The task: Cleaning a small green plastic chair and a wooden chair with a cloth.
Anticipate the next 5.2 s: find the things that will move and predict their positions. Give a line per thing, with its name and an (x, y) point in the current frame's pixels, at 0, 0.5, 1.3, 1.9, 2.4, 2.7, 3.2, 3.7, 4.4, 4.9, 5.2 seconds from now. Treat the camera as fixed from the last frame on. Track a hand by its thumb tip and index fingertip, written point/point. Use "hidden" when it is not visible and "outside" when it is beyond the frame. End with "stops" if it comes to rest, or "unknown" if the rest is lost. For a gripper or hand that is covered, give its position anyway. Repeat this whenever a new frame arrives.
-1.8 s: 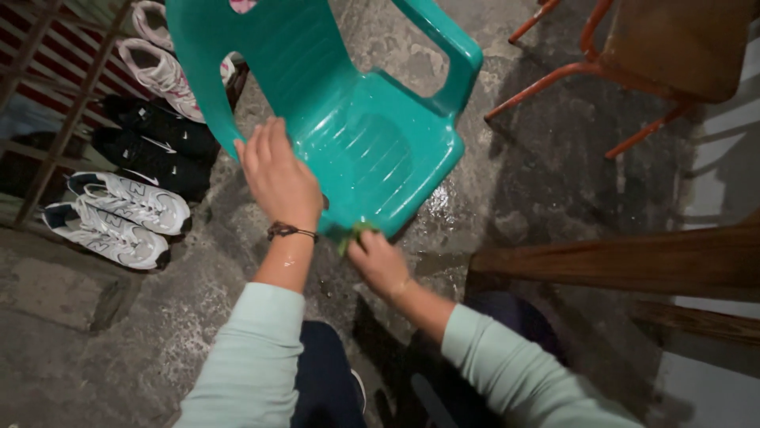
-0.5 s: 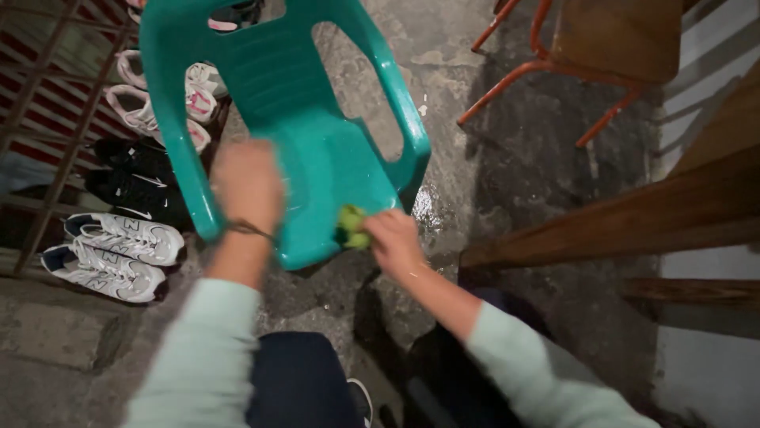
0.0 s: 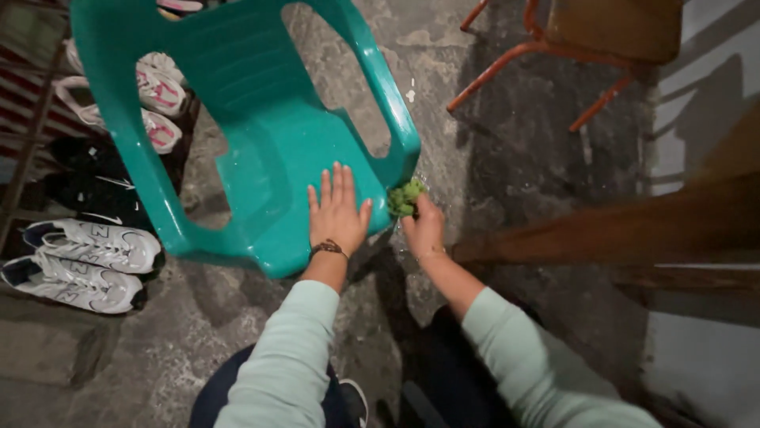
small green plastic chair: (271, 128) (264, 126) (262, 122) (262, 121) (264, 119) (264, 121) (263, 121) (264, 120) (265, 113) (284, 107) (301, 117)
green cloth: (405, 199) (400, 213) (380, 78) (381, 80) (445, 124) (418, 129) (419, 132) (430, 115) (348, 21) (387, 36) (425, 129)
left hand: (368, 200)/(343, 166) (366, 198)/(339, 164) (367, 198)/(340, 163) (367, 196)/(341, 163) (366, 196)/(340, 162) (366, 196)/(339, 162) (365, 196)/(339, 162) (365, 194)/(338, 161) (363, 191)/(337, 153) (357, 198)/(341, 158) (316, 186)/(317, 171)
right hand: (405, 211)/(405, 197) (405, 207)/(396, 214) (380, 99)/(381, 71) (381, 93)/(384, 69) (437, 138)/(444, 125) (387, 94)/(386, 96) (406, 134)/(394, 118) (427, 128)/(417, 101) (359, 42)/outside (385, 54)/(399, 18) (407, 144)/(430, 111)

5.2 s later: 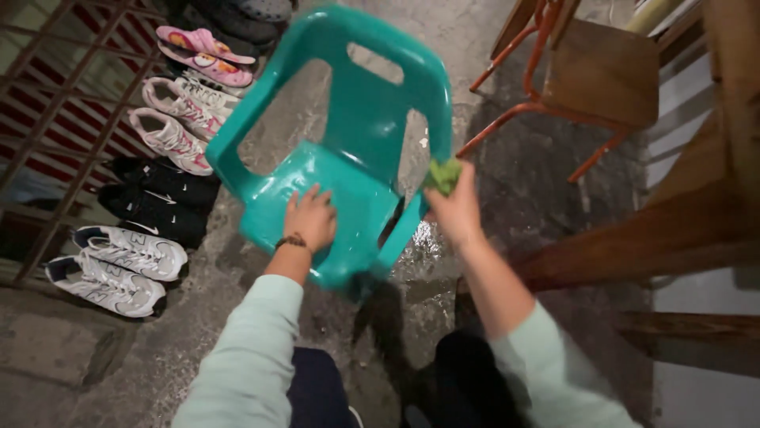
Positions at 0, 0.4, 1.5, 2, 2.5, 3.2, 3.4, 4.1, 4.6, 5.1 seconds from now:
small green plastic chair: (338, 160) (322, 169) (301, 141) (287, 158) (285, 169) (297, 158) (293, 167) (307, 184) (307, 178) (308, 171)
green cloth: (443, 177) (426, 234) (210, 110) (302, 79) (216, 108) (362, 151) (322, 127) (347, 241) (462, 251) (467, 248)
left hand: (342, 221)/(344, 208) (444, 186)/(393, 154) (223, 178)/(229, 163) (180, 188)/(245, 180) (196, 185)/(247, 199) (189, 185)/(252, 185) (200, 187)/(260, 191) (193, 190)/(251, 193) (186, 191)/(244, 190) (184, 188)/(241, 191)
right hand: (427, 188)/(448, 163) (415, 248)/(425, 205) (244, 153)/(185, 100) (312, 96)/(309, 53) (244, 124)/(213, 80) (365, 158)/(358, 129) (333, 137)/(319, 100) (355, 255)/(329, 235) (471, 265)/(457, 240) (468, 256)/(462, 246)

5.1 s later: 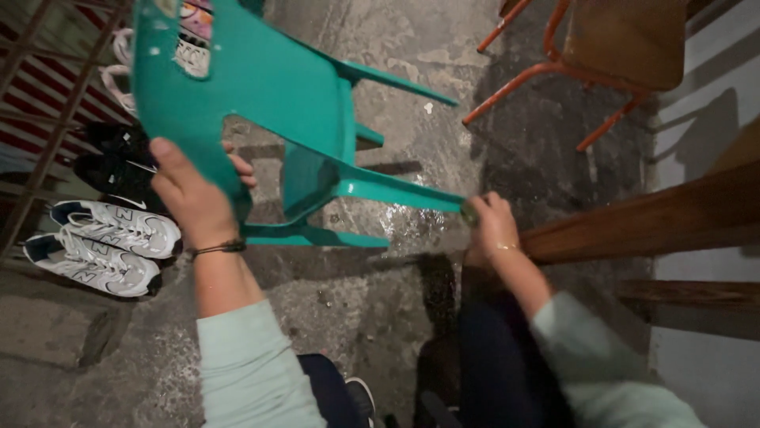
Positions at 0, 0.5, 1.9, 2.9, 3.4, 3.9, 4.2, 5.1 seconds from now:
small green plastic chair: (297, 125) (300, 102) (295, 111) (291, 114) (257, 107) (250, 91) (282, 83) (278, 104)
green cloth: (469, 213) (352, 172) (359, 103) (463, 160) (305, 73) (248, 150) (164, 46) (323, 19)
left hand: (153, 142)/(221, 148) (150, 150)/(219, 142) (153, 97)/(137, 115) (142, 88)/(130, 116) (93, 71)/(131, 104) (84, 69)/(125, 102) (118, 72)/(135, 91) (136, 83)/(158, 112)
right hand: (470, 221)/(464, 211) (342, 181)/(343, 153) (384, 125)/(366, 102) (476, 170)/(466, 161) (342, 106)/(323, 62) (271, 180)/(251, 142) (199, 75)/(150, 12) outside

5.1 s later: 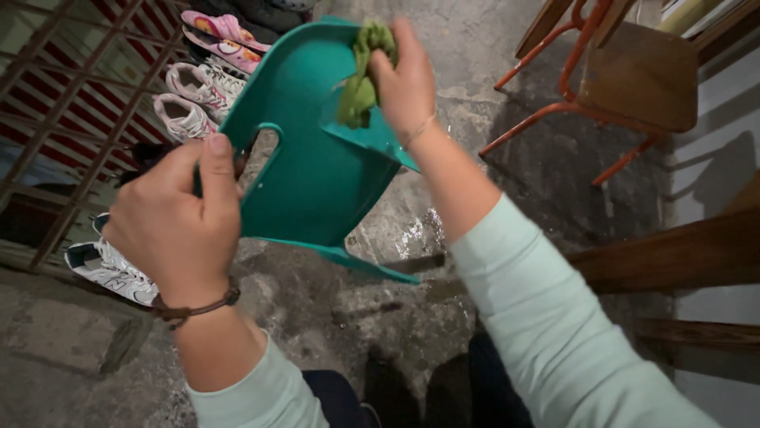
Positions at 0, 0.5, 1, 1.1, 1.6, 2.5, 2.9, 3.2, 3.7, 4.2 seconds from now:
small green plastic chair: (321, 149) (324, 180) (314, 214) (315, 215) (316, 209) (328, 207) (359, 165) (351, 173) (335, 164) (332, 159)
green cloth: (365, 74) (375, 128) (333, 183) (345, 172) (374, 137) (397, 256) (370, 282) (405, 337) (414, 186) (350, 153)
left hand: (216, 139)/(226, 161) (181, 182)/(150, 131) (198, 165)/(200, 187) (188, 174)/(190, 204) (190, 175)/(198, 193) (239, 160)/(231, 189) (318, 160)/(291, 191) (262, 160)/(228, 112) (233, 125)/(203, 69) (233, 119)/(206, 68)
right hand: (377, 53)/(383, 32) (378, 102)/(359, 83) (340, 169)/(321, 140) (346, 158)/(329, 129) (374, 114)/(378, 96) (380, 233)/(368, 223) (361, 274)/(365, 249) (414, 342)/(401, 324) (426, 193)/(425, 154) (365, 156)/(357, 130)

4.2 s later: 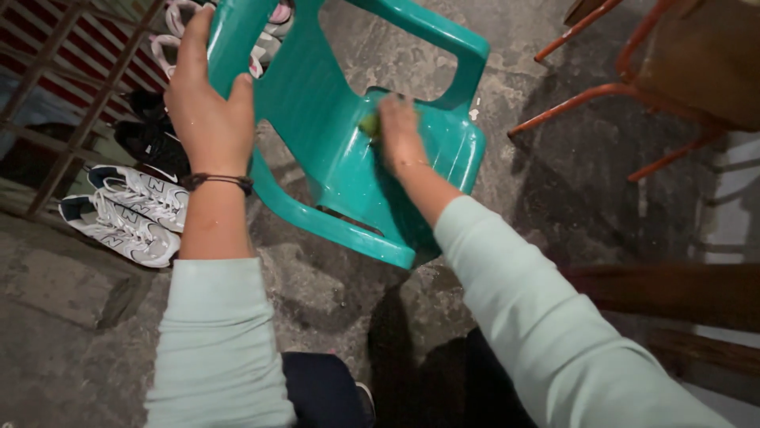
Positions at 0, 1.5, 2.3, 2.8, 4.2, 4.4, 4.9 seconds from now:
small green plastic chair: (350, 137) (342, 141) (334, 143) (334, 141) (351, 138) stops
green cloth: (373, 125) (392, 261) (366, 119) (335, 201) (474, 165) (479, 137) (433, 105)
left hand: (239, 81)/(208, 17) (241, 86)/(201, 25) (239, 85)/(196, 24) (239, 88)/(195, 26) (244, 84)/(208, 24) stops
right hand: (388, 129)/(383, 99) (417, 275)/(391, 264) (364, 140)/(364, 107) (360, 223)/(338, 214) (469, 196)/(476, 165) (477, 161)/(482, 131) (436, 124)/(436, 108)

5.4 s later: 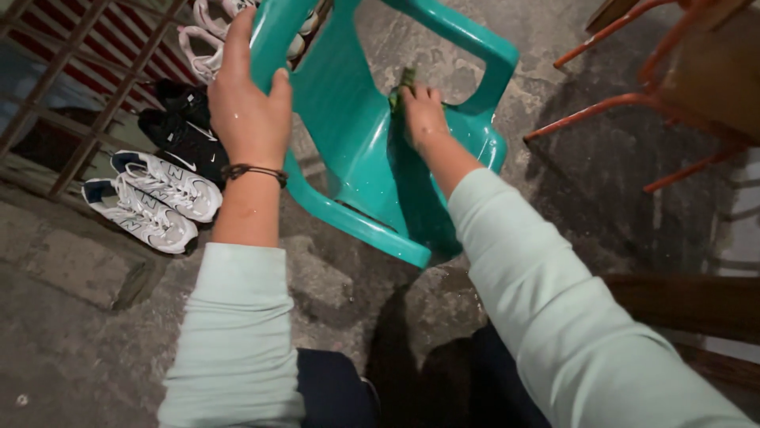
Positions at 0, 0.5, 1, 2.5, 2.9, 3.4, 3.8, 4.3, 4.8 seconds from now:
green cloth: (403, 93) (365, 157) (342, 69) (310, 75) (321, 1) (248, 87) (312, 205) (279, 123) (293, 133)
left hand: (280, 72)/(249, 9) (277, 73)/(241, 8) (276, 69)/(240, 7) (246, 52)/(238, 9) (254, 54)/(246, 12) (182, 61)/(251, 23) (244, 83)/(231, 21) (231, 81)/(226, 32) (256, 85)/(232, 31)
right hand: (413, 116)/(400, 88) (382, 175)/(364, 162) (358, 88)/(346, 45) (324, 90)/(321, 84) outside (291, 140)/(256, 92) (348, 213)/(334, 201) (308, 147)/(274, 112) (298, 159)/(286, 120)

